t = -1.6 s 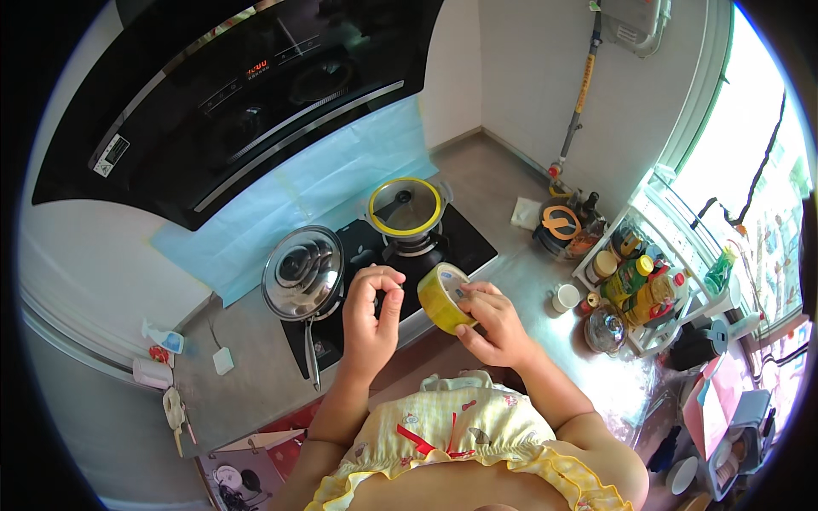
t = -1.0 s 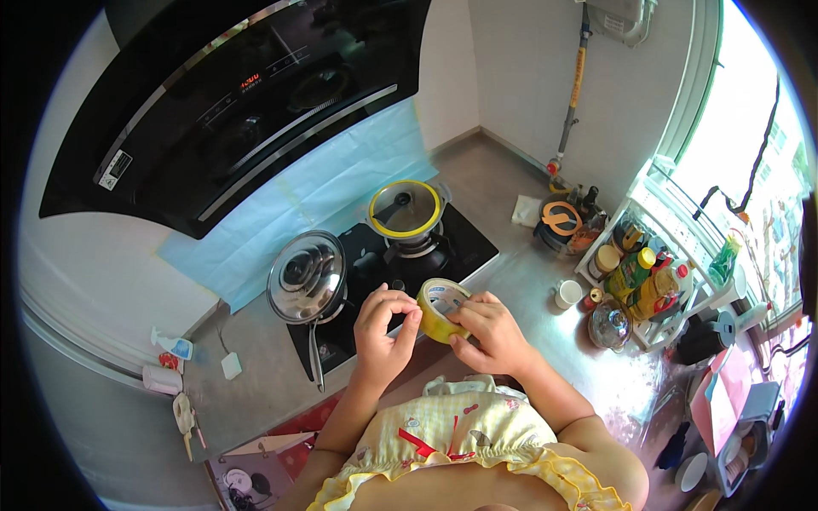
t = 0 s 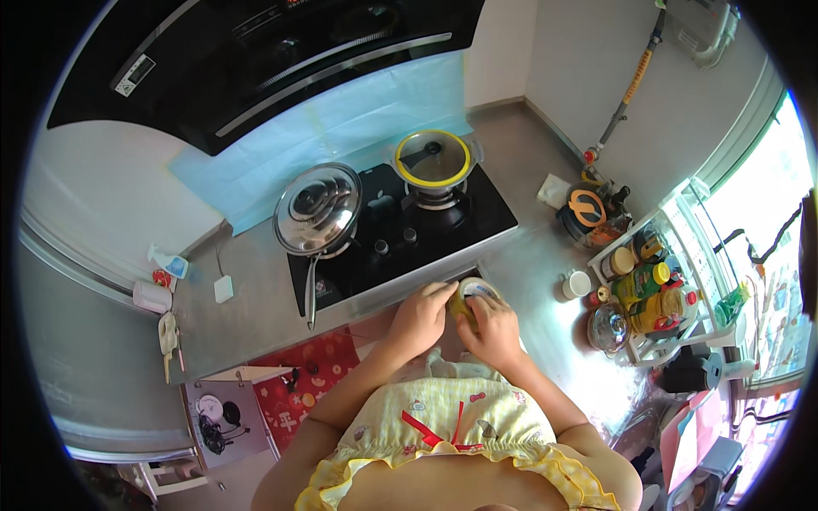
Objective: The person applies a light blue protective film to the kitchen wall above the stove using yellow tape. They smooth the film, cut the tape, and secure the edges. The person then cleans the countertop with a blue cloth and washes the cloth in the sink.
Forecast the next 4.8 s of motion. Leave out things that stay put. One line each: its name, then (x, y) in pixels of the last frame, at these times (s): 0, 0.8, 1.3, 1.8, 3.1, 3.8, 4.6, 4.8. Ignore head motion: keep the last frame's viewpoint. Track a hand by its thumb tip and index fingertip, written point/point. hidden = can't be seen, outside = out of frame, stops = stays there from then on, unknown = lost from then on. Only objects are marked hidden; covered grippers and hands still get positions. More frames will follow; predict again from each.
yellow tape roll: (473, 300) (482, 298) (482, 298) (481, 309) (537, 329) (521, 267) (507, 260) (507, 260)
clear snowflake-patterned plastic sheet: hidden (620, 400) (620, 400) (620, 400) (620, 400) (617, 410) (619, 379) (615, 366)
left hand: (444, 300)/(455, 282) (471, 304)/(484, 300) (484, 317)/(484, 304) (481, 324)/(482, 313) (529, 330)/(534, 328) (513, 289)/(526, 273) (608, 393)/(617, 384) (611, 374)/(616, 369)
right hand: (461, 317)/(469, 303) (485, 335)/(486, 321) (493, 314)/(488, 318) (496, 323)/(492, 326) (536, 348)/(536, 345) (594, 439)/(605, 450) (607, 434)/(605, 427) (616, 427)/(619, 420)

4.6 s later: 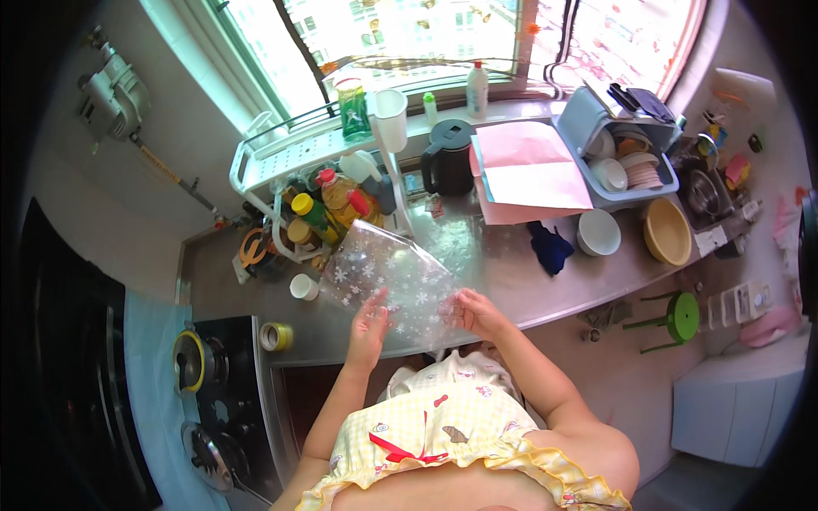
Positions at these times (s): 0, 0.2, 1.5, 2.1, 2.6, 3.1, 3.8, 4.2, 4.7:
clear snowflake-patterned plastic sheet: (390, 281) (360, 292) (227, 381) (223, 380) (226, 377) (217, 398) (234, 413) (232, 433) (236, 409)
clear snowflake-patterned plastic sheet: (450, 243) (450, 243) (260, 320) (234, 345) (237, 335) (236, 332) (241, 364) (239, 382) (241, 370)
left hand: (383, 308)/(384, 291) (353, 308)/(357, 296) (218, 399)/(209, 395) (203, 409)/(210, 404) (202, 398)/(207, 392) (194, 408)/(192, 403) (226, 423)/(226, 422) (220, 445)/(200, 441) (226, 451)/(229, 431)
right hand: (463, 297)/(455, 297) (473, 274)/(470, 266) (276, 317)/(272, 312) (234, 325)/(229, 319) (227, 312)/(222, 303) (262, 317)/(259, 314) (252, 348)/(245, 342) (247, 365)/(238, 349) (247, 354)/(243, 353)

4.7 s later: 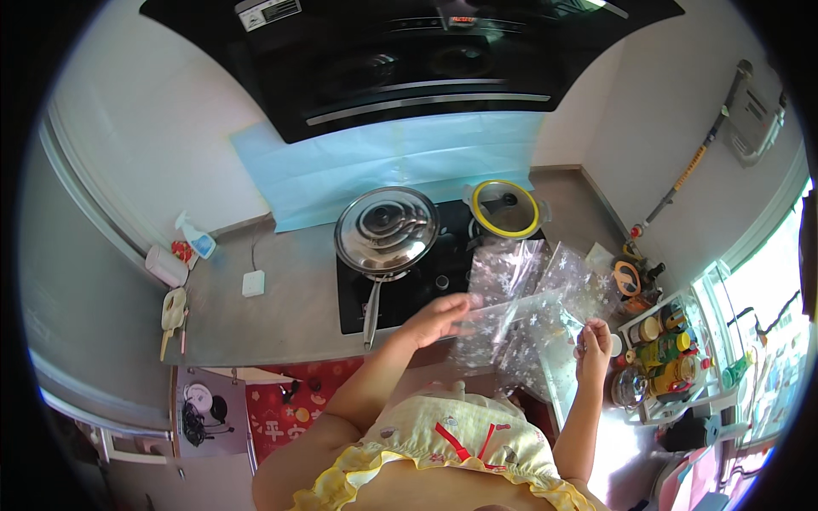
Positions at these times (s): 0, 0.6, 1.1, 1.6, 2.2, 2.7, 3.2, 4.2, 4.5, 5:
clear snowflake-patterned plastic sheet: (501, 300) (479, 330) (464, 390) (359, 336) (281, 292) (288, 292) (281, 288) (282, 288) stops
light blue protective film: (390, 160) (390, 160) (390, 160) (390, 160) (390, 160) (388, 182) (390, 182) (402, 187) (408, 188) (414, 193)
left hand: (465, 303)/(480, 297) (444, 327)/(454, 327) (423, 381)/(435, 368) (358, 345)/(359, 330) (291, 295)/(290, 290) (292, 244)/(294, 238) (293, 226)/(299, 219) (336, 239)/(342, 231) (358, 231)/(364, 225) (389, 231)/(395, 224)
right hand: (586, 327)/(587, 323) (575, 339)/(575, 330) (511, 377)/(509, 373) (400, 338)/(400, 328) (322, 314)/(322, 298) (325, 328)/(332, 316) (319, 326)/(325, 313) (313, 330)/(323, 319) (315, 331)/(327, 324) (316, 337)/(329, 327)

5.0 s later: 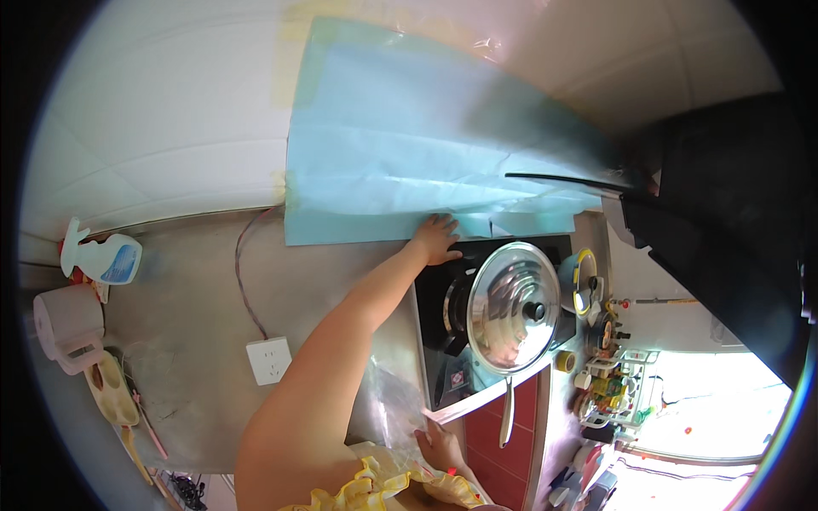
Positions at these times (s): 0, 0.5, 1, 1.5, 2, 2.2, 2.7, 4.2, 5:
yellow tape roll: (565, 362) (565, 362) (565, 362) (565, 362) (565, 362) (565, 362) (565, 362) (613, 434) (605, 449)
clear snowflake-patterned plastic sheet: (394, 406) (415, 404) (420, 405) (433, 390) (409, 399) stops
light blue protective film: (435, 153) (432, 150) (427, 151) (418, 149) (408, 153) (413, 156) (479, 181) (529, 188) (529, 188)
left hand: (460, 256)/(456, 237) (486, 252)/(481, 233) (491, 250)/(489, 229) (485, 248)/(485, 229) (480, 246)/(483, 228) (469, 244)/(475, 228) (351, 250)/(349, 245) (633, 458)/(642, 449) (618, 457)/(621, 443)
right hand: (418, 433)/(424, 414) (426, 435)/(433, 418) (427, 439)/(433, 423) (423, 424)/(425, 414) (402, 415)/(419, 395) (429, 437)/(434, 423) (567, 393)/(569, 390) (610, 452)/(617, 453) (614, 465)/(618, 443)

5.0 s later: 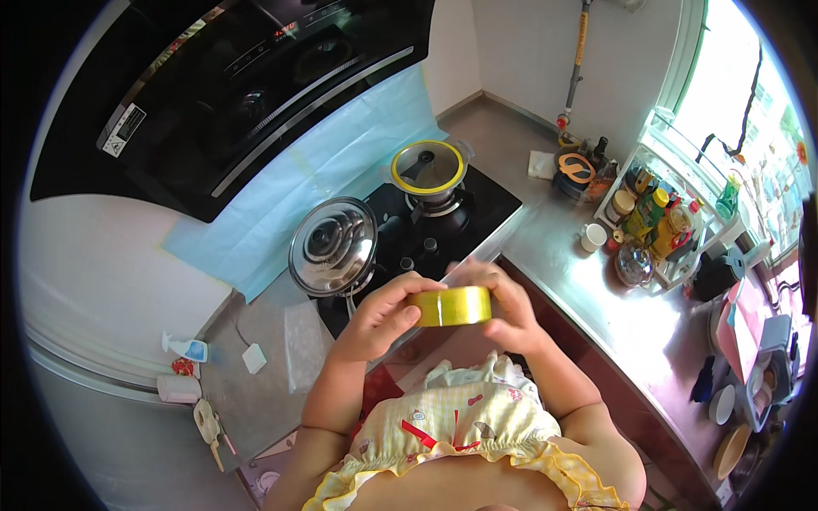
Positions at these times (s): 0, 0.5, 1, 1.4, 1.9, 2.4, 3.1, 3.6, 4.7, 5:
yellow tape roll: (451, 307) (446, 286) (444, 300) (473, 308) (683, 364) (660, 196) (556, 253) stops
strip of clear tape: hidden hidden (406, 301) (415, 317) hidden hidden (313, 222) (349, 201) (376, 131) (352, 146)
left hand: (413, 305)/(431, 279) (416, 290)/(414, 282) (388, 291)/(386, 291) (388, 308)/(377, 309) (354, 510)/(336, 495) (319, 506)/(303, 488) (296, 225)/(294, 229) (310, 201)/(306, 204) (321, 219)/(331, 214) (324, 216)/(337, 205)
right hand: (485, 330)/(474, 283) (437, 328)/(455, 300) (441, 330)/(459, 301) (480, 340)/(499, 307) (623, 438)/(662, 407) (655, 217)/(659, 221) (396, 245)/(399, 238) (382, 209)/(385, 199) (381, 129)/(380, 123) (359, 144)/(359, 136)

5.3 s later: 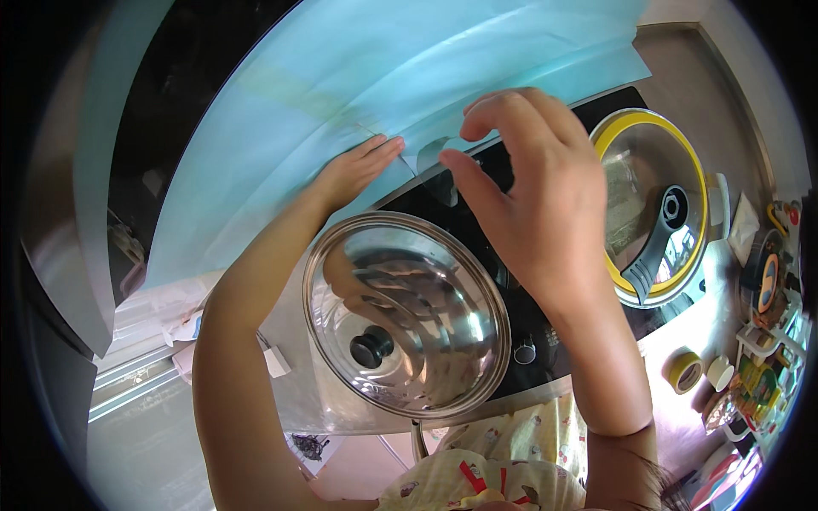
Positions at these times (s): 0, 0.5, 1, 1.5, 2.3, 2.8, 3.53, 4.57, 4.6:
strip of clear tape: (437, 169) (370, 173) (396, 173) (378, 176) (403, 168) stops
left hand: (366, 171)/(395, 150) (366, 169)/(394, 147) (364, 166)/(398, 148) (371, 183)/(397, 158) (361, 166)/(395, 149) (362, 167)/(397, 149) (366, 169)/(399, 149) (383, 178)/(400, 153) (384, 178)/(401, 153)
right hand: (470, 153)/(488, 136) (402, 154)/(416, 150) (416, 171)/(428, 169) (379, 190)/(390, 187) (411, 181)/(420, 181) (416, 176)/(427, 171) (420, 161)/(433, 163) stops

